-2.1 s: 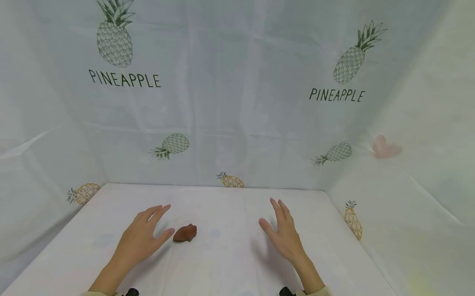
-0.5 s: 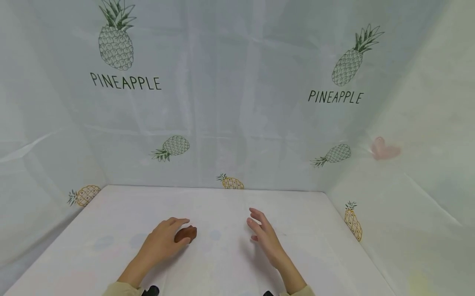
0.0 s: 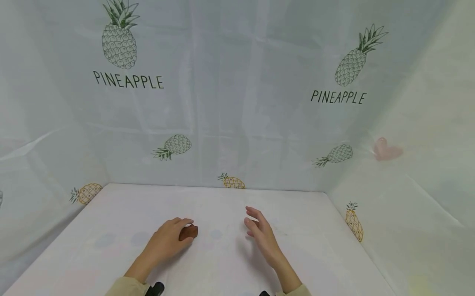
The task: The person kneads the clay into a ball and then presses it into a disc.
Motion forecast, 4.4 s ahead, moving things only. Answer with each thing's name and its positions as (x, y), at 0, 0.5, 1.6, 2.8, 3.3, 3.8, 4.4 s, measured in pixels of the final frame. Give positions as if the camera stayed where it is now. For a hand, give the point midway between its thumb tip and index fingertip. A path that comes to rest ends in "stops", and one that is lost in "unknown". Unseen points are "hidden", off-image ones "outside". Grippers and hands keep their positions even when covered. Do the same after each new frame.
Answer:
brown clay lump: (189, 233) (190, 233) (191, 231) (214, 223) (223, 220) (228, 217) (233, 214)
left hand: (191, 235) (193, 237) (194, 235) (219, 228) (228, 225) (233, 219) (238, 216)
right hand: (246, 215) (242, 215) (239, 212) (245, 200) (247, 196) (248, 192) (249, 190)

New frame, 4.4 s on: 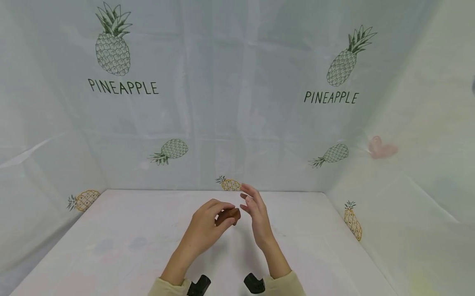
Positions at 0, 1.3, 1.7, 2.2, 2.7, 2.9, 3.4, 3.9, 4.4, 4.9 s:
brown clay lump: (229, 216) (237, 218) (240, 219) (243, 221) (245, 221) (246, 222) (244, 224) (235, 227) (228, 226) (234, 225)
left hand: (234, 218) (244, 219) (246, 221) (250, 224) (255, 226) (255, 226) (246, 210) (225, 202) (202, 185) (210, 189)
right hand: (245, 192) (261, 186) (264, 186) (268, 186) (269, 187) (269, 187) (265, 188) (255, 190) (247, 194) (254, 184)

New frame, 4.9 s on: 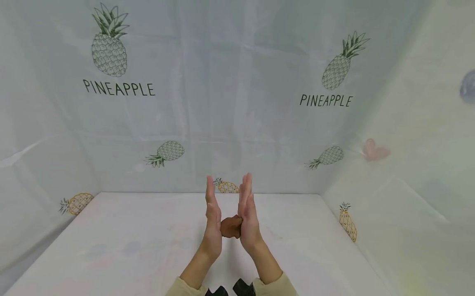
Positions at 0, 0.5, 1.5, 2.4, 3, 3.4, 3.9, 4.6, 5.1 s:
brown clay lump: (232, 227) (217, 233) (233, 234) (236, 234) (227, 233) (223, 230) (239, 233) (220, 231) (240, 233)
left hand: (207, 191) (193, 185) (210, 196) (217, 198) (208, 193) (202, 192) (222, 201) (199, 190) (223, 202)
right hand: (251, 186) (232, 197) (250, 190) (259, 189) (239, 194) (245, 193) (262, 187) (239, 197) (262, 188)

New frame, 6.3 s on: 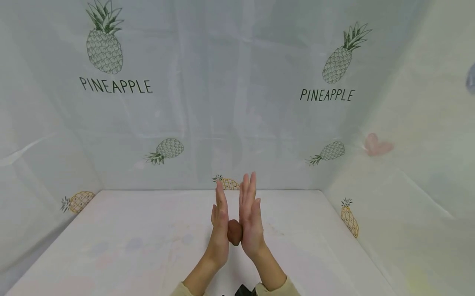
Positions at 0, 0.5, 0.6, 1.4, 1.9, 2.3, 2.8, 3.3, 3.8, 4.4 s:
brown clay lump: (235, 233) (229, 235) (225, 234) (236, 232) (222, 231) (227, 230) (233, 233) (220, 231) (233, 233) (220, 233)
left hand: (219, 198) (211, 196) (208, 193) (222, 201) (204, 192) (211, 193) (219, 199) (199, 189) (218, 197) (201, 190)
right hand: (258, 186) (244, 192) (241, 194) (259, 185) (238, 192) (249, 189) (248, 187) (236, 192) (253, 187) (231, 193)

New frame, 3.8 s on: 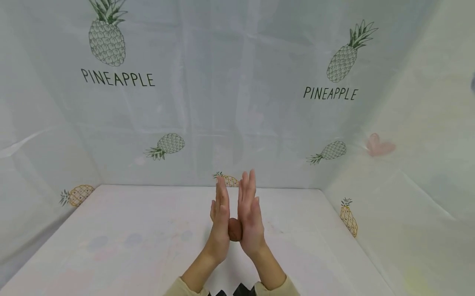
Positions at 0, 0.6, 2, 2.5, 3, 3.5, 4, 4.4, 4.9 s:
brown clay lump: (235, 229) (222, 230) (224, 231) (221, 228) (238, 228) (219, 229) (228, 226) (241, 229) (225, 231)
left hand: (220, 193) (204, 186) (204, 187) (200, 185) (221, 195) (195, 184) (211, 189) (228, 198) (206, 189)
right hand: (256, 184) (233, 189) (240, 189) (245, 188) (264, 182) (239, 190) (252, 185) (265, 181) (239, 190)

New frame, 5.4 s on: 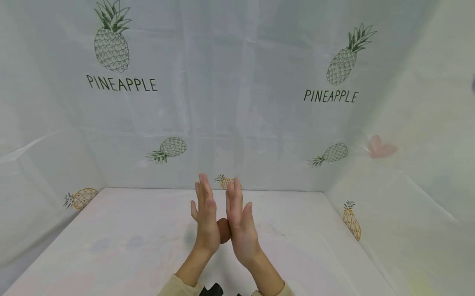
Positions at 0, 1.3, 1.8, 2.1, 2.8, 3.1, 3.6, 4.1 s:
brown clay lump: (224, 230) (222, 232) (231, 230) (241, 232) (217, 231) (223, 230) (236, 231) (214, 230)
left hand: (206, 189) (200, 187) (213, 192) (225, 198) (192, 184) (203, 188) (220, 196) (189, 183)
right hand: (245, 190) (234, 192) (251, 188) (260, 184) (231, 195) (241, 192) (255, 185) (230, 194)

